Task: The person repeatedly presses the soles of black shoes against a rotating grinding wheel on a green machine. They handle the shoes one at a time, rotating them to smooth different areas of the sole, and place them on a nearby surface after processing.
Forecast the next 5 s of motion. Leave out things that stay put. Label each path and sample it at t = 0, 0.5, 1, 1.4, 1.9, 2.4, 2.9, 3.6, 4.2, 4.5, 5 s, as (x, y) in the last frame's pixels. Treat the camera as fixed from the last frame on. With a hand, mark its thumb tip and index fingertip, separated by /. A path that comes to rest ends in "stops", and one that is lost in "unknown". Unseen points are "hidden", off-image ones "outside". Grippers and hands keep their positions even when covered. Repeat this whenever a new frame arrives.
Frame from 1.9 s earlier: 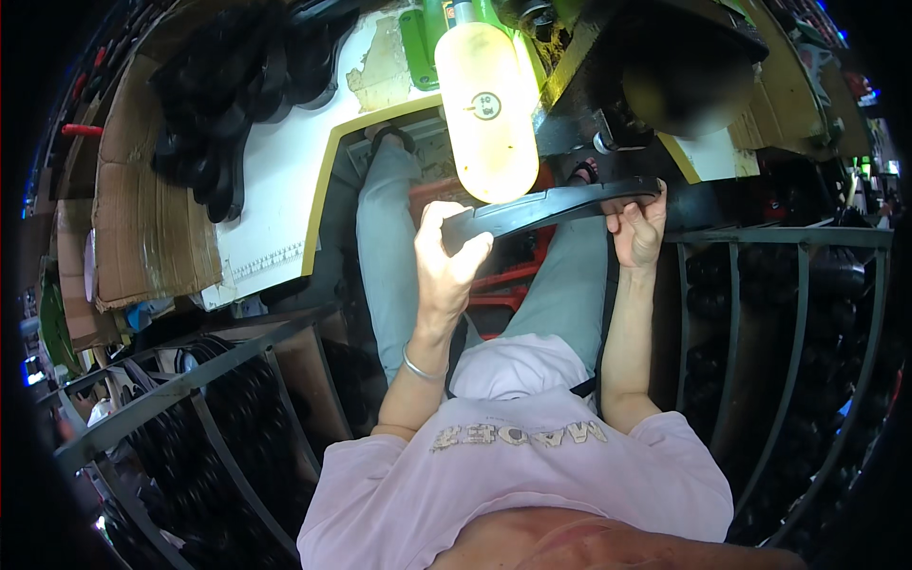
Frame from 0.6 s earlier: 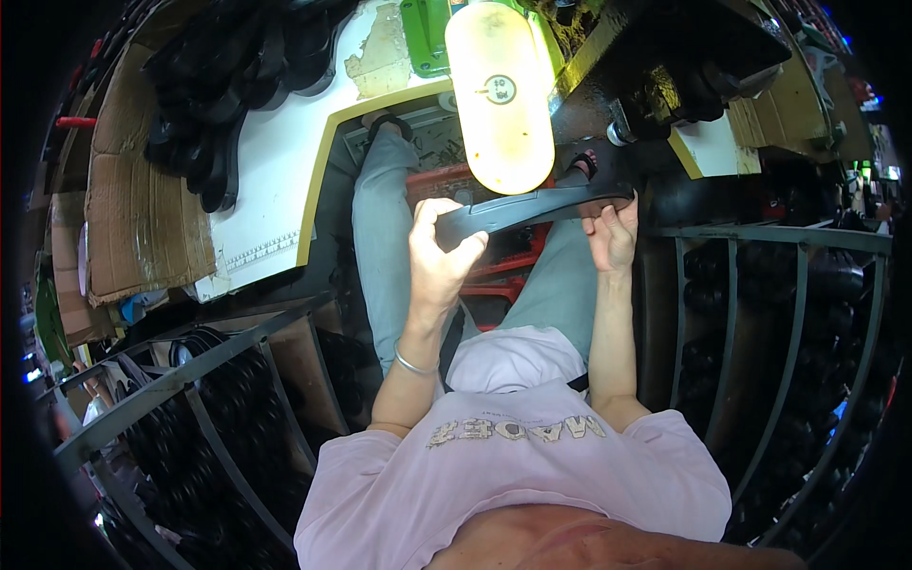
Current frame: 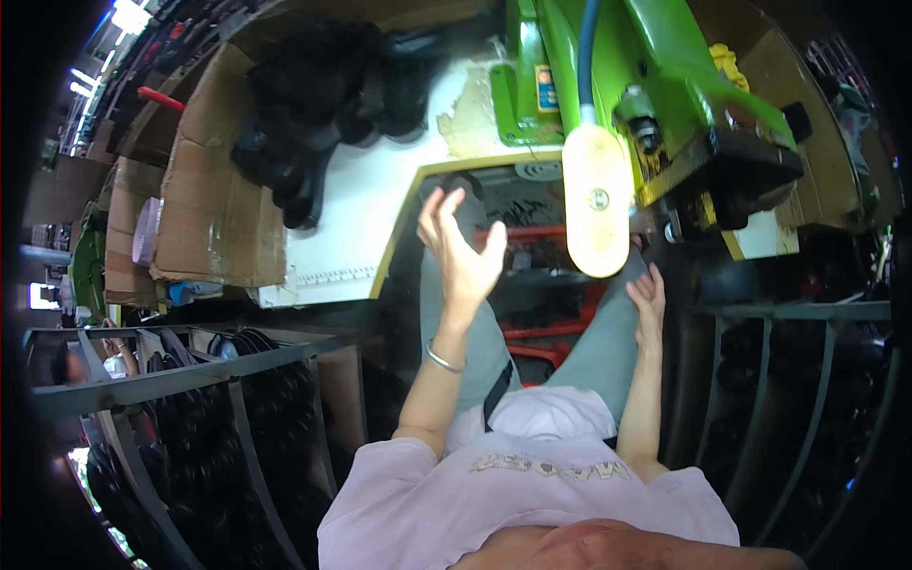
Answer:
black shoe sole: (406, 97) (409, 105) (403, 230) (557, 308) (612, 303) (652, 267) (663, 254) (617, 259) (544, 280) (604, 267) (574, 273)
left hand: (495, 230)/(460, 193) (440, 166)/(420, 141) (372, 241)/(333, 223) (554, 316)/(542, 278) (602, 278)/(597, 254) (592, 289)/(579, 251) (597, 300)/(587, 257) (548, 295)/(537, 246) (418, 269)/(440, 266) (501, 272)/(501, 267) (470, 250)/(455, 252)
right hand: (629, 285)/(651, 265) (597, 306)/(607, 291) (585, 311)/(590, 291) (586, 340)/(588, 312) (620, 353)/(625, 326) (725, 236)/(730, 214) (733, 238)/(749, 214) (696, 227)/(709, 201) (620, 254)/(644, 225) (675, 238)/(692, 219) (642, 244)/(658, 220)

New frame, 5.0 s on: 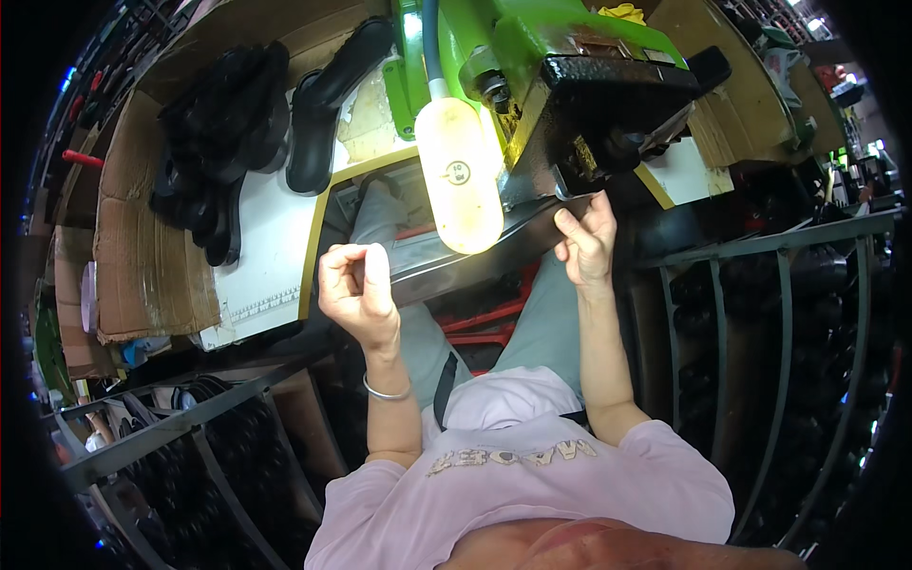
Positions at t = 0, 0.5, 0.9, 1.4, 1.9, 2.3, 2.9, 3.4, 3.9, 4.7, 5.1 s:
black shoe sole: (484, 254) (504, 232) (450, 257) (471, 246) (488, 251) (525, 263) (560, 231) (559, 227) (563, 225) (556, 210) (528, 223)
left hand: (377, 250)/(363, 256) (452, 270)/(416, 241) (406, 298)/(376, 280) (497, 250)/(479, 244) (492, 252)/(483, 240) (517, 246)/(507, 232) (490, 250)/(472, 230) (497, 254)/(484, 240) (495, 241)/(484, 238) (516, 235)/(477, 221) (482, 247)/(447, 247)
right hand: (558, 211)/(573, 184) (566, 219)/(585, 195) (511, 237)/(529, 210) (514, 238)/(530, 213) (506, 249)/(517, 230) (532, 320)/(528, 293) (618, 242)/(633, 210) (623, 233)/(639, 192) (634, 220)/(648, 180) (600, 222)/(630, 172) (569, 232)/(595, 175)

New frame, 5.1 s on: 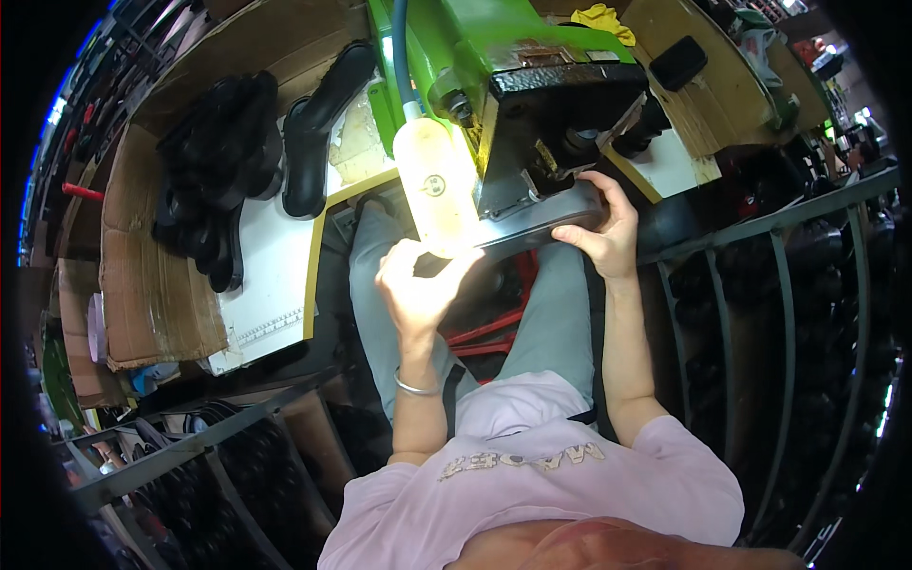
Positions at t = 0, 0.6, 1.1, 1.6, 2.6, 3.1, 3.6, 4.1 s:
black shoe sole: (516, 228) (466, 253) (523, 224) (514, 236) (473, 249) (460, 268) (703, 273) (667, 116)
left hand: (474, 255)/(440, 258) (426, 284)/(395, 290) (487, 249)/(460, 247) (461, 242)/(460, 234) (480, 268)/(448, 240) (459, 295)/(431, 279) (383, 268)/(392, 262) (291, 220)/(278, 211)
right hand: (556, 233)/(577, 176) (508, 256)/(535, 201) (560, 227)/(585, 176) (540, 255)/(574, 203) (504, 257)/(538, 200) (461, 285)/(497, 229) (679, 293)/(726, 266) (666, 144)/(681, 136)

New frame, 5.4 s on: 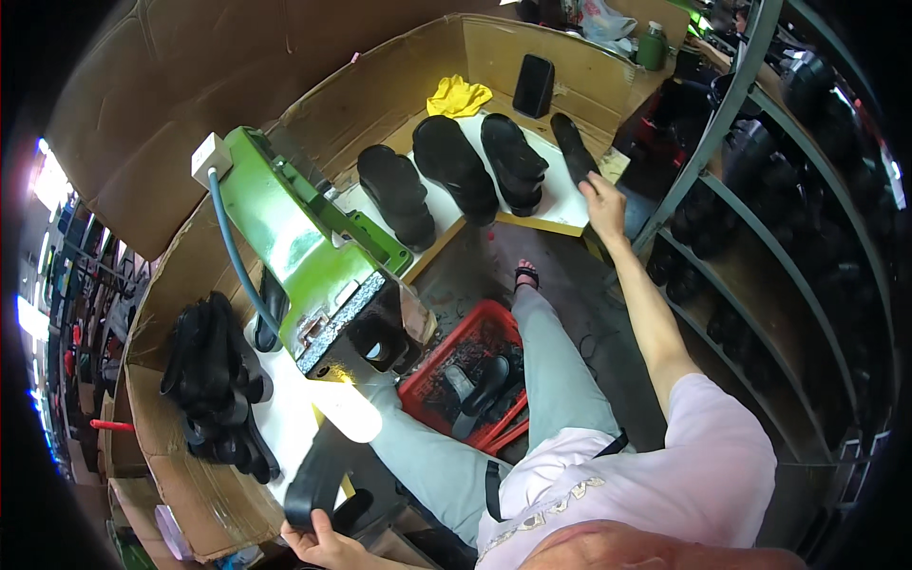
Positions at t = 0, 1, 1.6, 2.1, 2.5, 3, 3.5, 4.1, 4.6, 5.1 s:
black shoe sole: (574, 151) (371, 217) hidden hidden hidden hidden hidden hidden hidden hidden
black shoe sole: (319, 473) (413, 420) (435, 426) (463, 387) (470, 347) (418, 393) (400, 422) (429, 387) (414, 404) (415, 395)
left hand: (309, 509)/(293, 508) (440, 442)/(408, 444) (447, 408)/(423, 397) (463, 382)/(445, 377) (463, 391)/(436, 382) (418, 435)/(386, 422) (400, 470)/(379, 459) (447, 380)/(425, 389) (426, 411)/(406, 400) (441, 382)/(428, 388)
right hand: (579, 185)/(584, 175) (389, 249)/(409, 259) (518, 419)/(480, 386) (531, 410)/(520, 391) (544, 280)/(542, 255) (503, 315)/(504, 285) (471, 362)/(470, 324) (482, 327)/(487, 306) (460, 370)/(463, 347) (460, 350)/(467, 329)

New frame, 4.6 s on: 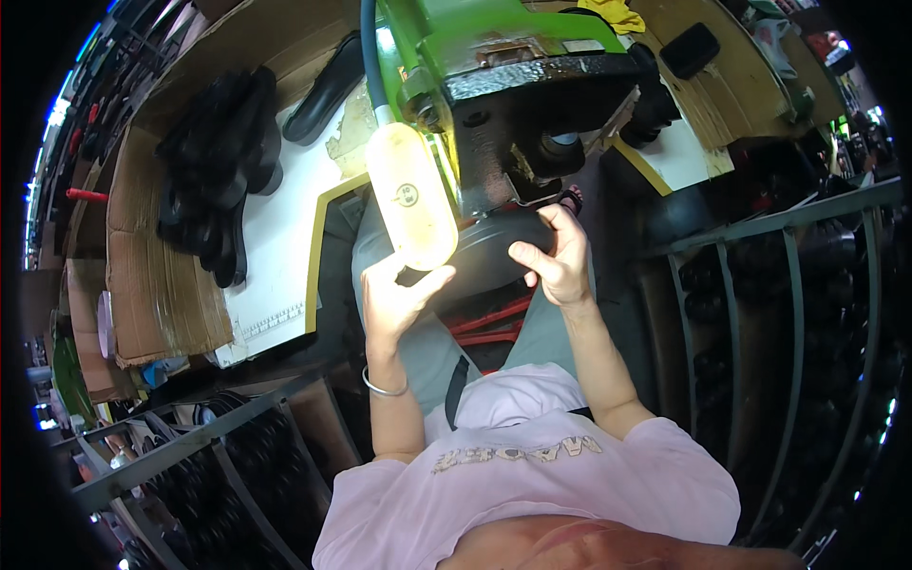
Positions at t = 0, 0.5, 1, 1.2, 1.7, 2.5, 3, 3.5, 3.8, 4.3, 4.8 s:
black shoe sole: (477, 254) (483, 244) (480, 247) (500, 238) (494, 244) (511, 263) (562, 231) (547, 226) (551, 216) (492, 248) (447, 266)
left hand: (450, 271)/(432, 250) (483, 249)/(465, 248) (465, 265)/(450, 270) (497, 238)/(478, 239) (489, 247)/(472, 249) (502, 250)/(495, 240) (517, 253)/(500, 235) (482, 265)/(467, 248) (494, 241)/(479, 230) (442, 276)/(433, 256) (413, 302)/(388, 281)
right hand: (513, 247)/(526, 224) (525, 226)/(539, 209) (491, 245)/(511, 228) (526, 234)/(539, 212) (518, 245)/(531, 224) (523, 329)/(512, 292) (639, 222)/(639, 198) (630, 197)/(635, 156) (639, 170)/(643, 133) (593, 189)/(601, 144) (517, 253)/(536, 196)

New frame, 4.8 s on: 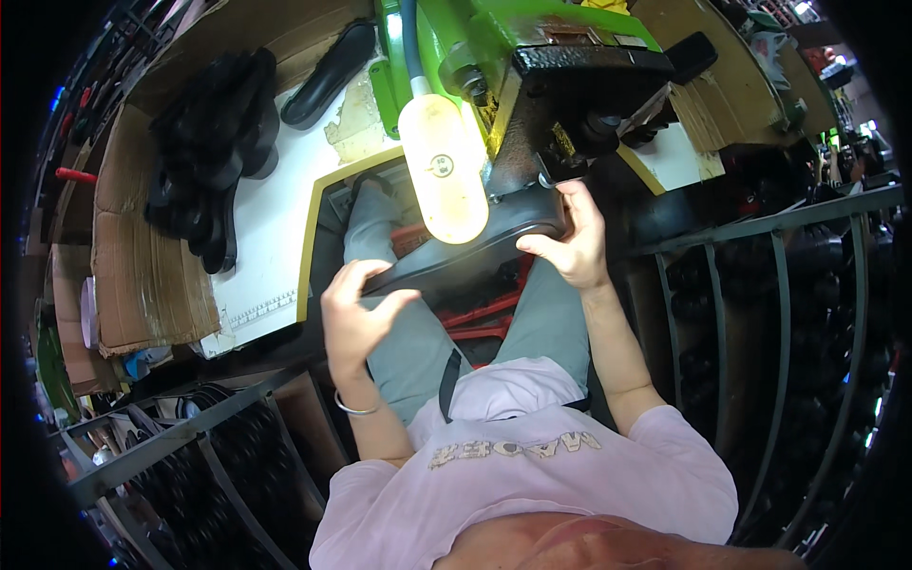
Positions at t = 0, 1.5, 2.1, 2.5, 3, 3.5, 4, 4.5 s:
black shoe sole: (328, 74) (328, 74) (329, 105) (330, 128) (457, 286) (522, 259) (563, 214) (509, 228)
black shoe sole: (467, 245) (482, 249) (724, 126) (673, 125) stops
left hand: (411, 290)/(386, 268) (459, 295)/(443, 291) (323, 159)/(317, 142) (334, 217)/(331, 199) (461, 293)/(433, 263) (530, 249)/(515, 232) (519, 254)/(496, 224) (454, 277)/(421, 244)
right hand: (520, 243)/(539, 188) (468, 279)/(502, 214) (706, 172)/(712, 157) (683, 185)/(678, 157) (485, 330)/(474, 292) (509, 331)/(498, 304) (627, 208)/(625, 189) (593, 205)/(601, 182)

